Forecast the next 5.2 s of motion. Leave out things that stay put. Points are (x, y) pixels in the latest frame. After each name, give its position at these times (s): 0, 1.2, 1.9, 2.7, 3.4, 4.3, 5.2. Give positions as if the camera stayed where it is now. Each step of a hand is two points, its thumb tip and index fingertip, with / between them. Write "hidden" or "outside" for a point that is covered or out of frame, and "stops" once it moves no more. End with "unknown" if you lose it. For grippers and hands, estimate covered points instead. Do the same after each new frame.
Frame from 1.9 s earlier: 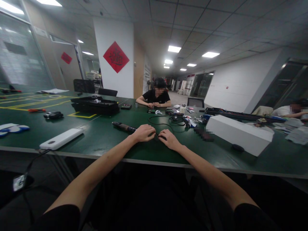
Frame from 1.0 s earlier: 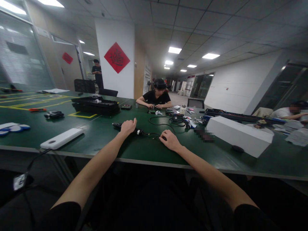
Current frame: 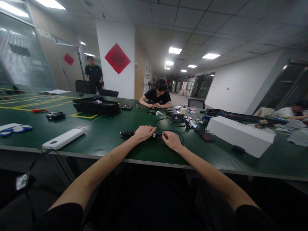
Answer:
left hand: (156, 128)/(152, 132) (158, 138)/(159, 135) stops

